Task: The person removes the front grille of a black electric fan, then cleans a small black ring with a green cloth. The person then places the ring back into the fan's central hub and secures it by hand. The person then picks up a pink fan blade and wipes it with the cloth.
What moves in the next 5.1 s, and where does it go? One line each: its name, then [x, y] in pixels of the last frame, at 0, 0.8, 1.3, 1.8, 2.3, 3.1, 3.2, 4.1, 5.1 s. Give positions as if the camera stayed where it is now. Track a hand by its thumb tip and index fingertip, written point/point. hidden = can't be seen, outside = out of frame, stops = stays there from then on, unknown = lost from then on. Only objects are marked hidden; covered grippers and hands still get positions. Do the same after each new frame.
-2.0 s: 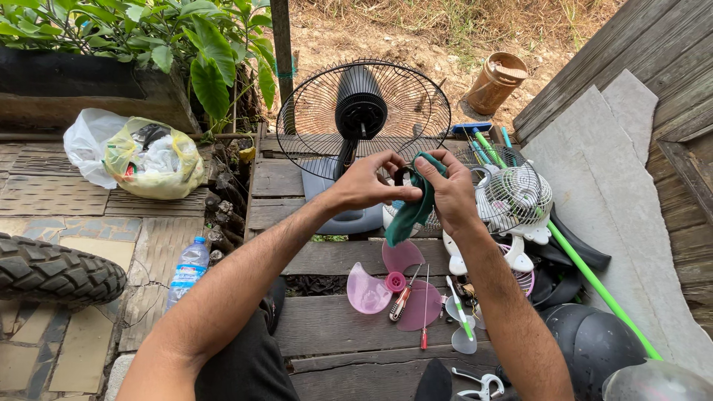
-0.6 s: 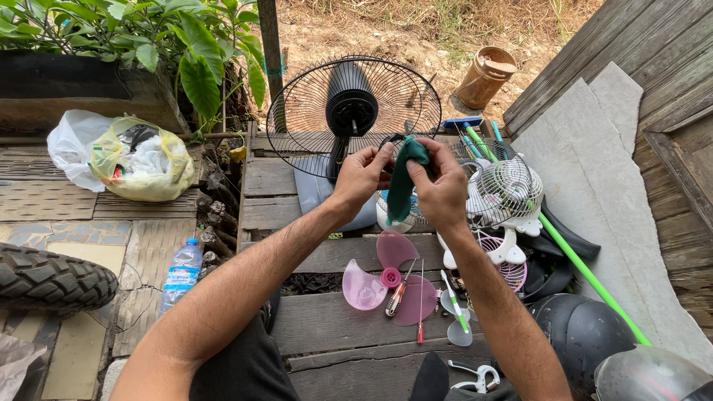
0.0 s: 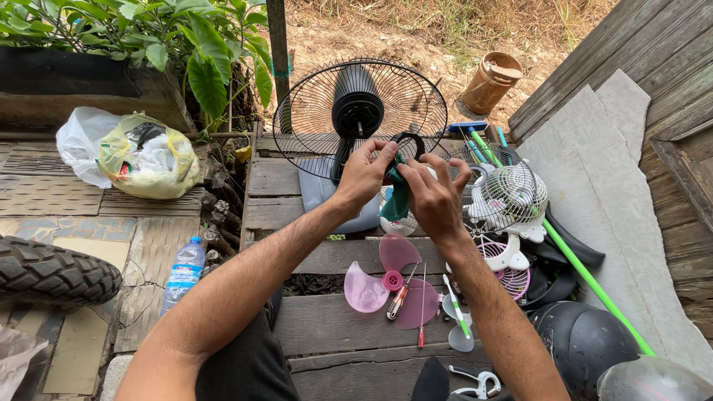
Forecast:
green cloth: [397, 195] [393, 207] [391, 211] [397, 198] [422, 197] [409, 195] [406, 201] [401, 227] [378, 238]
small black ring: [407, 148] [413, 153] [417, 158] [416, 151] [425, 161] [412, 165] [413, 170] [380, 180] [375, 187]
left hand: [391, 145]/[395, 153] [398, 161]/[399, 164] [399, 158]/[401, 160] [404, 165]/[408, 156] [416, 189]/[418, 176] [408, 166]/[410, 166] [409, 166]/[411, 168] [381, 183]/[376, 168] [370, 193]/[370, 180]
right hand: [406, 177]/[403, 166] [404, 179]/[407, 165] [404, 175]/[409, 168] [421, 166]/[414, 160] [452, 155]/[446, 146] [433, 162]/[437, 153] [431, 164]/[431, 155] [408, 213]/[401, 204] [386, 228]/[383, 219]

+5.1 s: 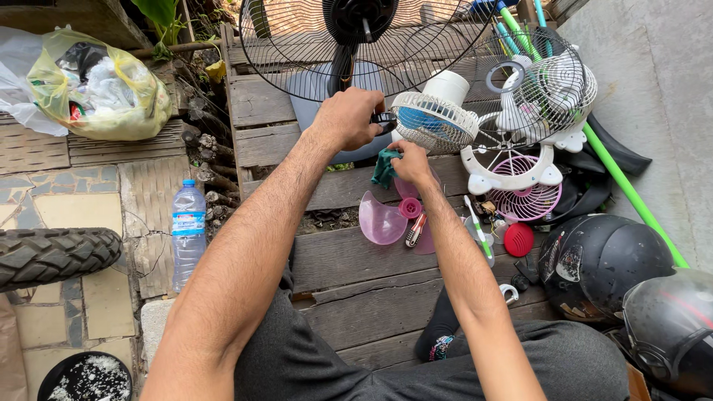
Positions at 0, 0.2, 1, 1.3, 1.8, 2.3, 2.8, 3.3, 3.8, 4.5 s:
green cloth: [384, 168] [379, 173] [378, 192] stops
small black ring: [383, 123] [383, 123] [388, 106] [405, 110] [450, 125] [481, 106] [431, 83] [391, 63] [382, 41] [375, 52]
black electric fan with wire grille: [362, 22] [362, 22] [362, 22] [362, 22] [362, 22] [362, 22] [361, 28] [377, 30] [379, 25] [377, 19]
left hand: [378, 132]/[376, 113] [378, 131]/[375, 112] [384, 111]/[379, 89] [403, 112]/[390, 89] [444, 114]/[430, 88] [487, 94]/[474, 64] [343, 29]/[349, 56] [357, 28]/[366, 52] [359, 22]/[377, 49] [354, 16]/[377, 44]
right hand: [394, 158]/[390, 147] [394, 160]/[393, 145] [380, 130]/[405, 73] [387, 149]/[416, 87] [428, 169]/[475, 101] [456, 145]/[515, 80] [406, 118]/[444, 46] [381, 92]/[399, 30] [374, 71]/[386, 12] [364, 79]/[386, 5]

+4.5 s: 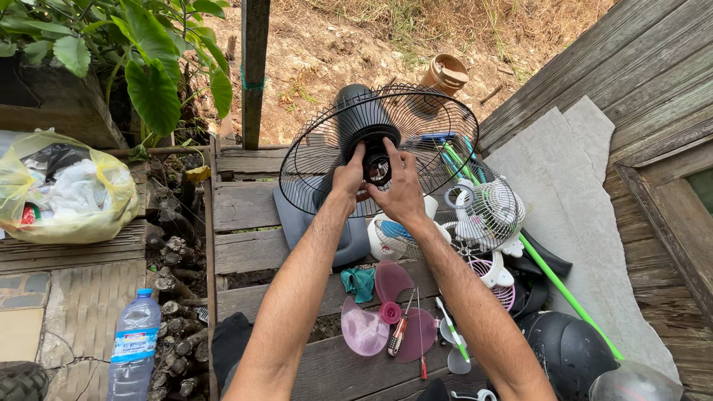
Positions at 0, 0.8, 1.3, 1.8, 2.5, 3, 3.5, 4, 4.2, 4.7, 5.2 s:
small black ring: [379, 169] [382, 167] [380, 170] [382, 170] [389, 161] [387, 157] stops
right hand: [368, 188]/[389, 140] [372, 185]/[396, 132] [371, 189]/[396, 133] [373, 188]/[396, 134] [373, 171]/[398, 144] [371, 164]/[396, 140] [369, 164]/[396, 140] [369, 159]/[395, 148] [372, 156]/[393, 150] [385, 147]/[388, 171] [387, 145]/[400, 140]

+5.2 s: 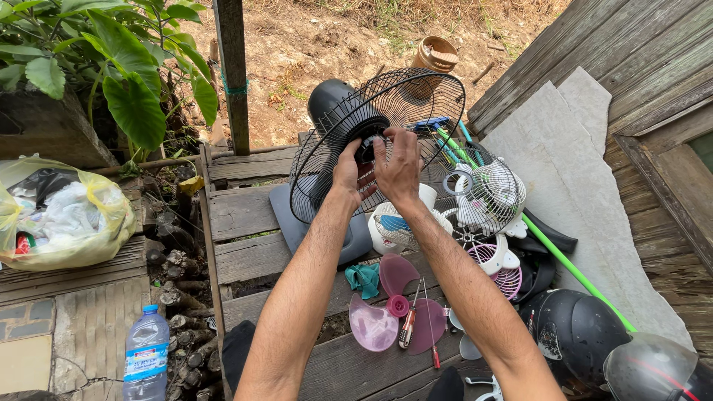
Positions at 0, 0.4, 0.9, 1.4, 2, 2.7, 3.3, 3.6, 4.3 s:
right hand: [375, 140]/[387, 133] [355, 162]/[383, 136] [362, 147]/[384, 152] [374, 136]/[388, 145] [359, 144]/[372, 138] [388, 150]/[391, 129] [356, 163]/[368, 134] [361, 159]/[379, 136] [362, 165]/[368, 167]

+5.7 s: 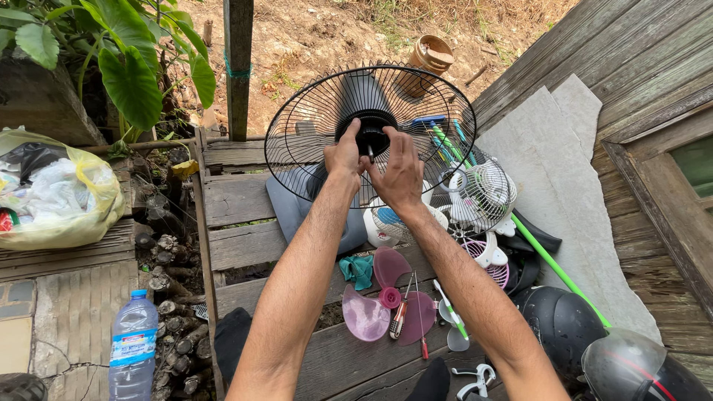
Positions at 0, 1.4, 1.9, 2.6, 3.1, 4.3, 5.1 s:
left hand: [356, 121]/[363, 138] [354, 118]/[356, 142] [354, 120]/[362, 142] [355, 118]/[358, 141] [356, 120]/[361, 142] [353, 123]/[367, 158] [352, 123]/[356, 146]
right hand: [363, 158]/[387, 129] [366, 159]/[394, 131] [362, 162]/[385, 151] [365, 160]/[387, 134] [365, 158]/[386, 137] [362, 162]/[383, 154] [360, 161]/[384, 134]

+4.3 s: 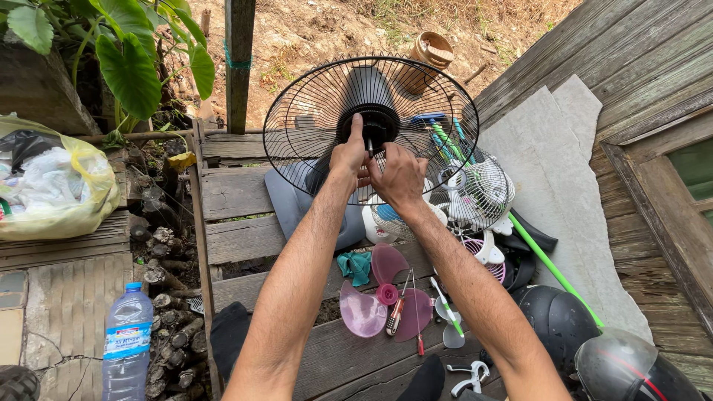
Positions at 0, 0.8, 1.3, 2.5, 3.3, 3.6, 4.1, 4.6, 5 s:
left hand: [355, 117]/[368, 153] [354, 117]/[358, 141] [356, 116]/[341, 133] [358, 124]/[372, 149] [359, 118]/[363, 151] [346, 121]/[347, 134] [351, 120]/[361, 139] [351, 122]/[351, 143] [353, 120]/[355, 140]
right hand: [364, 157]/[385, 149] [361, 157]/[387, 129] [361, 153]/[387, 122] [368, 154]/[383, 139] [362, 152]/[382, 122] [353, 140]/[382, 124] [356, 132]/[386, 122] [359, 128]/[387, 122] [364, 128]/[390, 125]

